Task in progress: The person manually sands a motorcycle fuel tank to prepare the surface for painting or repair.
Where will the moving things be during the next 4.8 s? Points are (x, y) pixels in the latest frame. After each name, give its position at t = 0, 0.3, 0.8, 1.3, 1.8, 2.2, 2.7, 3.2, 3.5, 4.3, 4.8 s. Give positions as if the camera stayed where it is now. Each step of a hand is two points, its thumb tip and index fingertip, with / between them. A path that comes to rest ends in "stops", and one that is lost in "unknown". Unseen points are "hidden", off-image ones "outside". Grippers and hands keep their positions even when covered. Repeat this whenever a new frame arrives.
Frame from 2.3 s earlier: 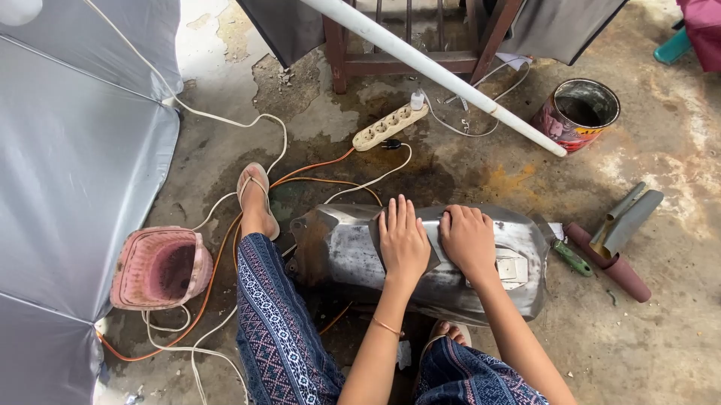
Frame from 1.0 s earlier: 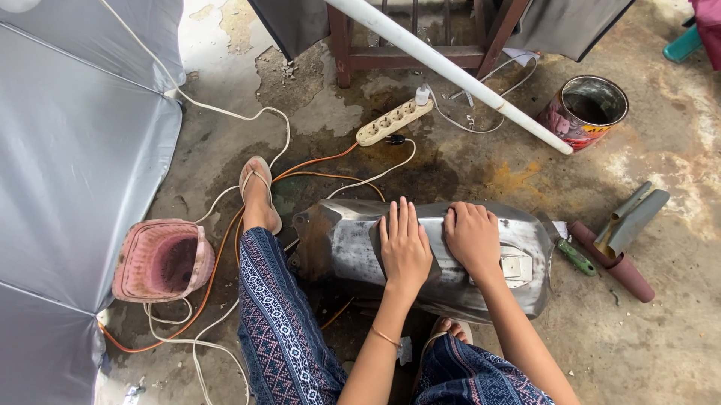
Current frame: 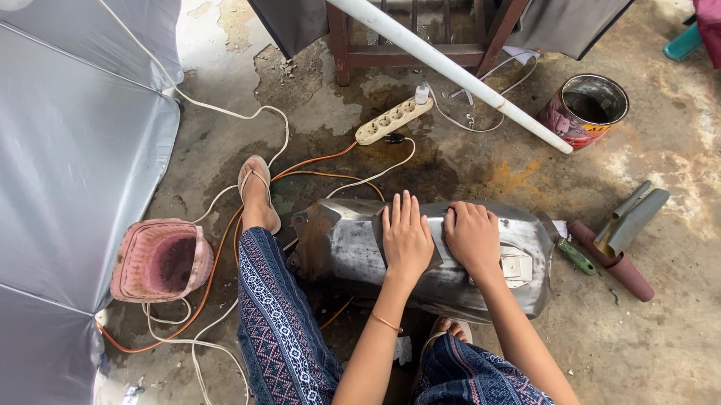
dark gray sandpaper sheet: (407, 242) (407, 247) (410, 243) (423, 260) (414, 242) (413, 262) (409, 239) (408, 251) (403, 239) (397, 241) (401, 260)
left hand: (425, 216)/(415, 198) (426, 224)/(415, 202) (430, 221)/(419, 200) (444, 244)/(436, 217) (432, 219)/(425, 200) (432, 243)/(426, 219) (428, 216)/(419, 197) (426, 231)/(418, 207) (420, 215)/(411, 197) (413, 216)/(405, 198) (421, 240)/(412, 216)

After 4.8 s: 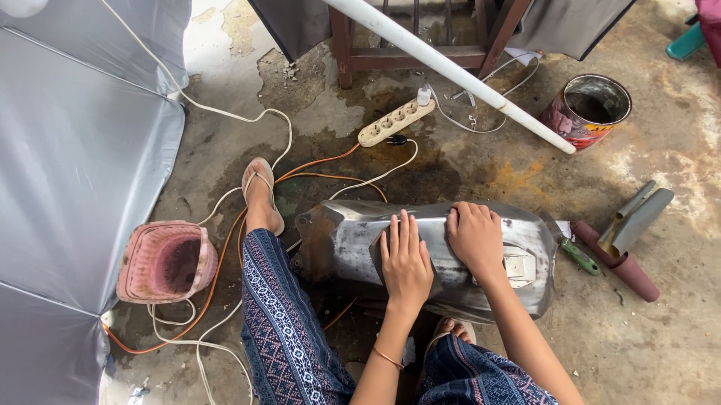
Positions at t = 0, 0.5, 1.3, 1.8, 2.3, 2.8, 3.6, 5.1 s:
dark gray sandpaper sheet: (403, 261) (408, 246) (413, 238) (428, 258) (420, 247) (416, 244) (412, 248) (410, 243)
left hand: (423, 241)/(414, 217) (425, 222)/(417, 202) (429, 215)/(420, 197) (447, 244)/(440, 218) (437, 227)/(429, 205) (435, 224)/(426, 203) (429, 227)/(421, 204) (427, 221)/(418, 202)

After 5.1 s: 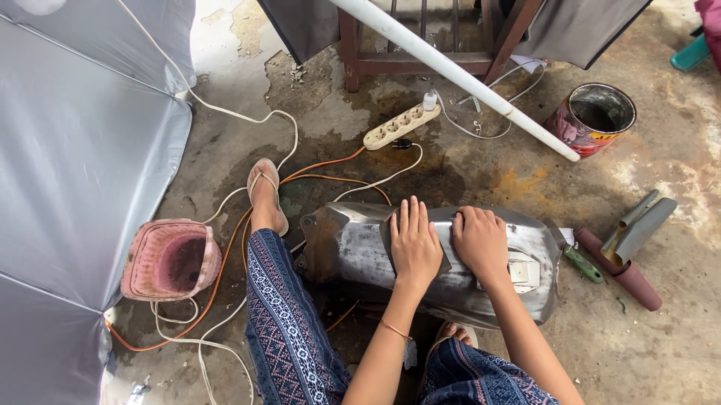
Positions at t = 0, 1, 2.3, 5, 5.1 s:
dark gray sandpaper sheet: (415, 245) (414, 245) (389, 276) (431, 264) (432, 264)
left hand: (432, 223)/(424, 204) (430, 222)/(422, 204) outside outside outside
right hand: (459, 217)/(460, 215) (459, 217)/(460, 215) (422, 268)/(418, 241) (446, 272)/(445, 246) (446, 272)/(448, 245)

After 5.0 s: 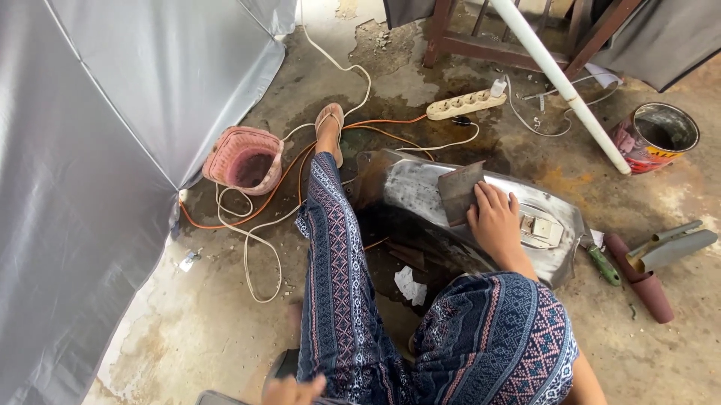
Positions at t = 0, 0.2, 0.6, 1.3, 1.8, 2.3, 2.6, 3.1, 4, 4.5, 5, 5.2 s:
dark gray sandpaper sheet: (461, 194) (463, 192) (470, 179) (461, 175) (459, 172) (461, 166) (465, 181) (459, 161) (461, 164) (467, 174) (461, 163) (461, 161)
left hand: (318, 369)/(312, 392) (337, 311)/(332, 317) (473, 197)/(470, 175) (481, 174)/(472, 151) (481, 172)/(477, 154) (483, 160)/(474, 151) (487, 184)/(484, 164) (481, 152)/(469, 146) (485, 157)/(473, 149) (490, 178)/(486, 157) (485, 156)/(473, 149) (483, 163)/(476, 148)
right hand: (471, 207)/(477, 184) (472, 205)/(480, 183) (475, 204)/(485, 181) (474, 218)/(471, 220) (508, 158)/(514, 161) (507, 162)/(515, 172) (507, 163)/(514, 172) (504, 164)/(517, 163) stops

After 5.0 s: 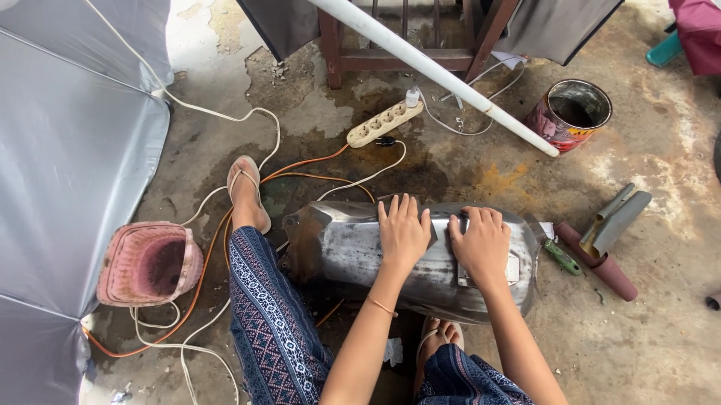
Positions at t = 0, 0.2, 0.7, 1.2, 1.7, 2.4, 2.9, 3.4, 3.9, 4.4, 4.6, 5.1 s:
dark gray sandpaper sheet: (404, 226) (404, 232) (403, 228) (402, 244) (401, 231) (402, 252) (404, 227) (409, 243) (406, 227) (416, 247) (410, 228) (420, 247)
left hand: (428, 211)/(413, 200) (428, 225)/(416, 206) (429, 215)/(414, 201) (427, 240)/(413, 215) (423, 221)/(411, 204) (425, 247)/(415, 224) (431, 217)/(413, 201) (434, 240)/(421, 215) (430, 217)/(413, 199) (442, 243)/(428, 217) (436, 222)/(419, 202) (445, 243)/(435, 217)

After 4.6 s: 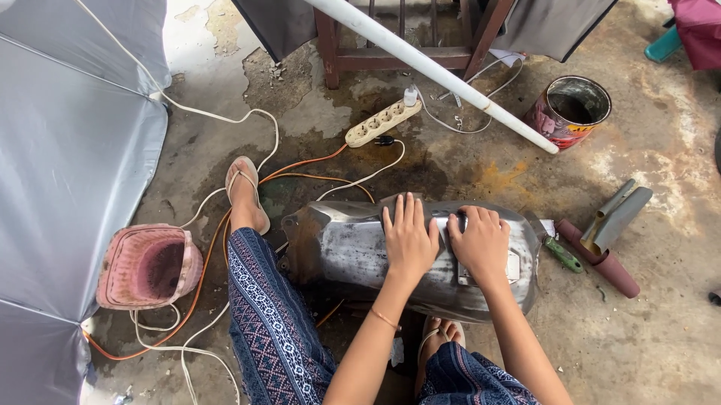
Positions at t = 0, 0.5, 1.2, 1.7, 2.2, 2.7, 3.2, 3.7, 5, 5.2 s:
dark gray sandpaper sheet: (410, 227) (421, 247) (410, 224) (424, 247) (416, 226) (419, 254) (419, 230) (417, 248) (407, 225) (407, 232)
left hand: (436, 221)/(419, 201) (445, 243)/(435, 216) (430, 208)/(418, 198) (448, 245)/(442, 220) (439, 216)/(431, 204) (442, 251)/(439, 227) (441, 224)/(435, 205) (441, 244)/(435, 220) (433, 221)/(420, 204) (432, 228)/(418, 208)

